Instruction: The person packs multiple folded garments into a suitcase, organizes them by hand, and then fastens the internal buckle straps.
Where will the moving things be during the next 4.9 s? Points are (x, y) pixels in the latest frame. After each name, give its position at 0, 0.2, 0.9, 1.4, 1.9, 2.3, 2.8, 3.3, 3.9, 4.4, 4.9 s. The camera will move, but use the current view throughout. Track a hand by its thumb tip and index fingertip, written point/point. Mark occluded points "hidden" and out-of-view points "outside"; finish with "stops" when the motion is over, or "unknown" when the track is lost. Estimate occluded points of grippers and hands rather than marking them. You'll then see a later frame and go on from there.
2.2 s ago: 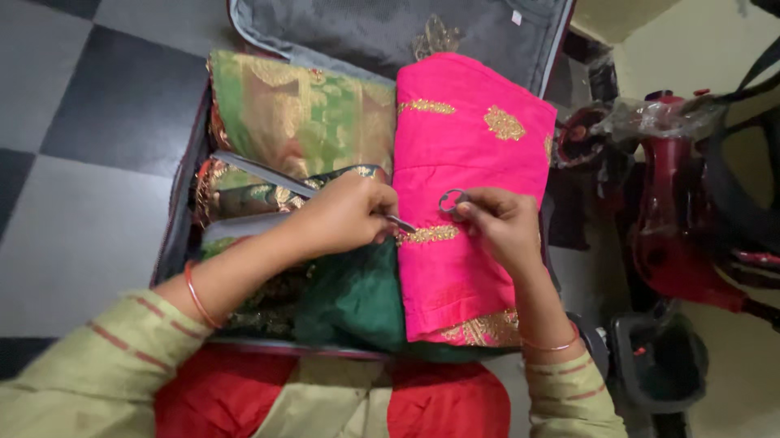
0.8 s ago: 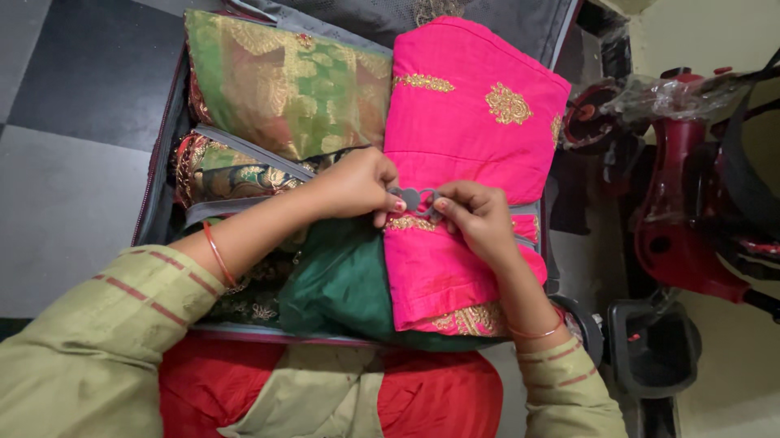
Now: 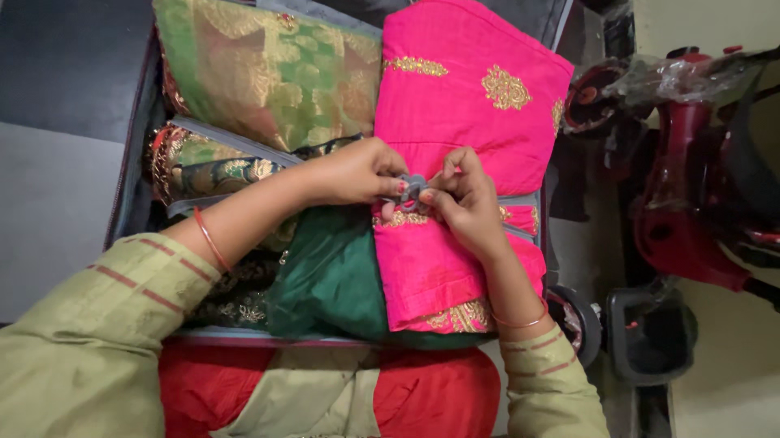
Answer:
grey strap with round buckle tab: (408, 187) (408, 193) (404, 201) (416, 198) (428, 198) (427, 192) (424, 190) (413, 206) (412, 205) (334, 198) (237, 171)
grey strap with ring buckle: (424, 193) (421, 196) (420, 201) (430, 199) (441, 199) (439, 193) (437, 191) (426, 206) (428, 204) (426, 190) (466, 196)
left hand: (405, 190)/(402, 198) (403, 192)/(405, 204) (404, 196)/(400, 210) (415, 190)/(414, 202) (424, 190)/(421, 175) (421, 186)/(422, 168) (419, 182)/(427, 175) (413, 194)/(423, 184) (413, 188)/(424, 180) (401, 147)/(402, 112) (299, 171)/(303, 155)
right hand: (426, 193)/(447, 174) (425, 193)/(444, 176) (425, 193)/(433, 178) (429, 189)/(448, 172) (437, 185)/(450, 173) (431, 178)/(443, 168) (434, 185)/(437, 176) (426, 207)/(429, 201) (412, 221)/(427, 190) (413, 204)/(437, 174) (444, 199)/(467, 178)

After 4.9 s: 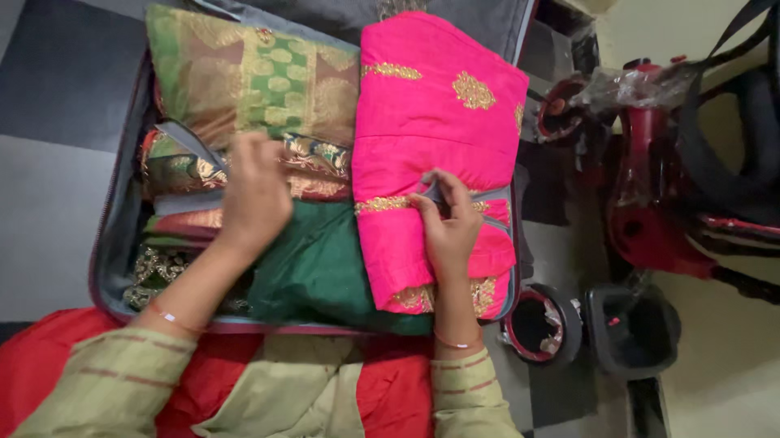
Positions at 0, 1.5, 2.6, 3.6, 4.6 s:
grey strap with round buckle tab: (217, 168) (210, 178) (146, 143) (131, 141) (389, 203)
grey strap with ring buckle: (436, 192) (452, 204) (520, 191) (530, 203) (408, 217)
left hand: (277, 170)/(279, 153) (186, 168)/(178, 161) (123, 145)/(121, 148) (133, 147)/(129, 153) (385, 199)/(367, 202)
right hand: (416, 196)/(437, 175) (461, 207)/(458, 193) (519, 210)/(523, 191) (531, 204)/(526, 202) (419, 211)/(409, 204)

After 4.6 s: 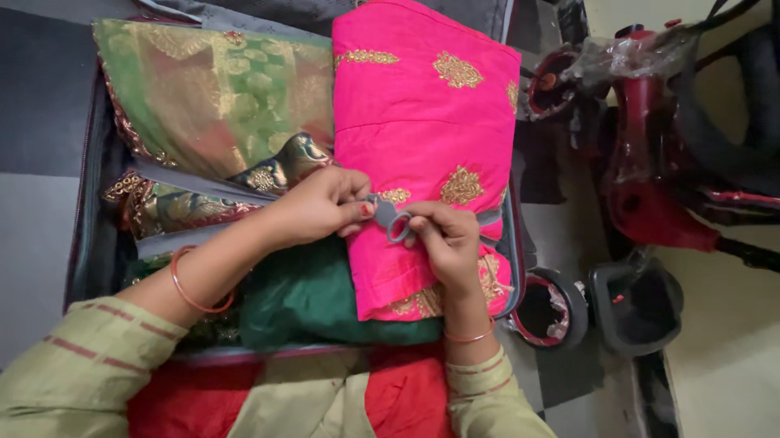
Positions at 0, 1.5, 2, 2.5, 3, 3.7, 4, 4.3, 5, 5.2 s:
grey strap with round buckle tab: (383, 213) (373, 218) (353, 199) (353, 199) (353, 199) (280, 174) (279, 146) (266, 112) (301, 144) (304, 161)
grey strap with ring buckle: (403, 227) (408, 218) (425, 194) stops
left hand: (378, 208)/(359, 213) (362, 211)/(358, 206) (254, 137)/(239, 115) (370, 125)/(339, 76) (365, 119)/(339, 67) (276, 235)/(264, 247) (249, 180)/(246, 169) (257, 178)/(258, 165) (252, 107)/(252, 110) (261, 142)/(257, 134)
right hand: (415, 217)/(404, 211) (412, 201)/(403, 177) (472, 157)/(479, 137) (388, 92)/(409, 63) (397, 82)/(420, 45) (302, 169)/(313, 164) (308, 131)/(317, 133) (308, 94)/(315, 92) (251, 272)/(245, 214) (250, 275)/(246, 223)

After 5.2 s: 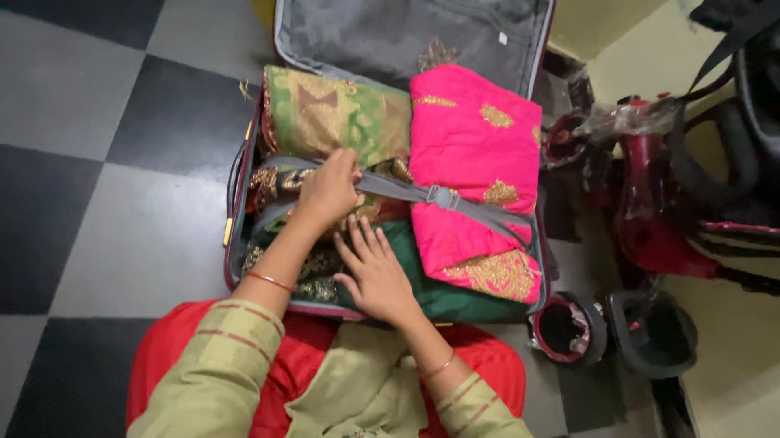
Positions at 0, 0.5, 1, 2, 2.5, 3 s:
grey strap with round buckle tab: (388, 187) (398, 189) (417, 193) stops
grey-lined suitcase lid: (412, 36) (412, 36) (412, 36) (416, 31) (422, 35) (429, 40)
left hand: (353, 173)/(351, 167) (371, 191)/(376, 171) (461, 142)/(447, 119) (288, 11)/outside unknown
right hand: (336, 276)/(338, 233) (459, 119)/(472, 98) (448, 139)/(454, 121) (446, 146)/(461, 119) (443, 145)/(459, 118) (449, 146)/(464, 122)

